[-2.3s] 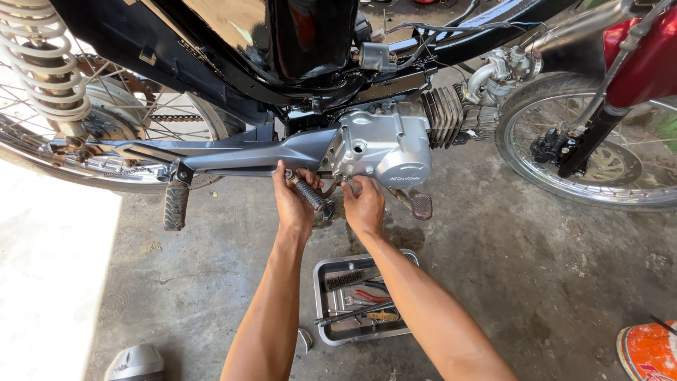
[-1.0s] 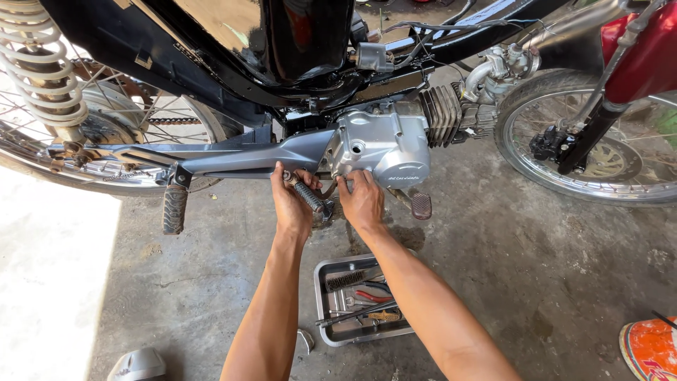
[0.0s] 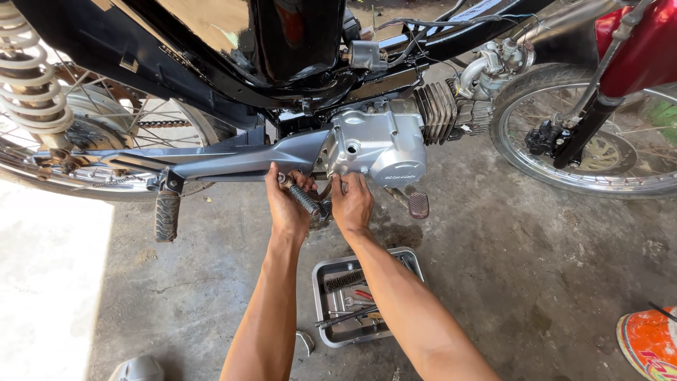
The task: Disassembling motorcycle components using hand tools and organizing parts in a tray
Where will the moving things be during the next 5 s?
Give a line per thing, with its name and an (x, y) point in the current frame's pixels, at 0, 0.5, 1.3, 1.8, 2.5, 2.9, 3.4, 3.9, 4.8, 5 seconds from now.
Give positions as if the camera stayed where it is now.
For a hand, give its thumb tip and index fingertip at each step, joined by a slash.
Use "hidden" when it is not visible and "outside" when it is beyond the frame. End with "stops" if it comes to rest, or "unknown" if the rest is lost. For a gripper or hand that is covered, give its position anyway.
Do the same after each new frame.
left hand: (268, 162)/(299, 183) (317, 206)/(308, 199) (350, 187)/(336, 183) (343, 182)/(338, 180) stops
right hand: (334, 177)/(341, 183) (339, 188)/(343, 189) (363, 216)/(362, 217) (410, 245)/(411, 247) (407, 249)/(408, 251) (411, 253)/(413, 255) stops

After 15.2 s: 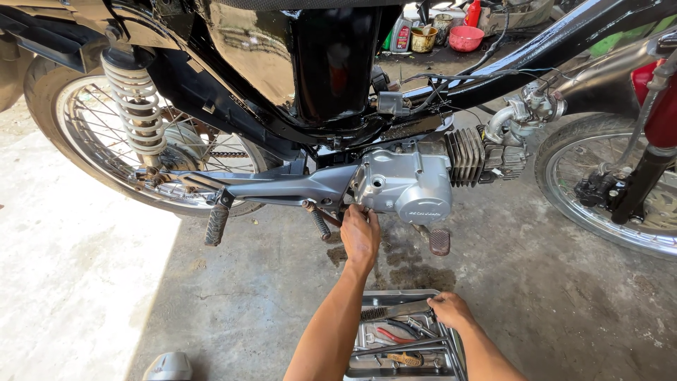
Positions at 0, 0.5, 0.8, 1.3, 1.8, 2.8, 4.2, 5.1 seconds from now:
left hand: (369, 210)/(364, 211) (368, 212)/(365, 209) (367, 212)/(365, 208) (356, 243)/(355, 244) (329, 222)/(325, 213) (317, 217)/(324, 206) (316, 208)/(319, 205) (339, 218)/(342, 216)
right hand: (428, 298)/(432, 305) (429, 298)/(432, 304) (430, 299)/(434, 304) (395, 258)/(395, 260) (368, 211)/(363, 210) (358, 213)/(366, 218) (350, 210)/(362, 216) (399, 265)/(405, 275)

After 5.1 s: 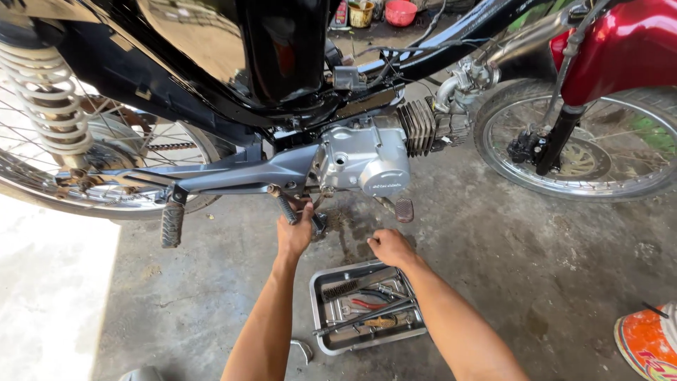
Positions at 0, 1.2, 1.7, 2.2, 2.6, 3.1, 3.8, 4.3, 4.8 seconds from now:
pair of T-handle socket wrenches: (369, 314) (369, 314) (369, 314) (369, 314) (367, 312) (364, 324) (378, 349) (448, 290) (479, 295)
left hand: (308, 204)/(310, 201) (332, 258)/(333, 261) (310, 307)/(304, 312) (322, 338)/(318, 343) (307, 338)/(307, 342) (309, 336)/(310, 339) (317, 330)/(317, 336) (313, 328)/(311, 333) (300, 330)/(298, 338)
right hand: (370, 241)/(376, 249) (442, 307)/(443, 313) (452, 300)/(452, 301) (420, 317)/(421, 316) (398, 318)/(386, 301) (394, 330)/(384, 317) (416, 347)/(402, 341) (467, 308)/(464, 300) (493, 318)/(493, 307)

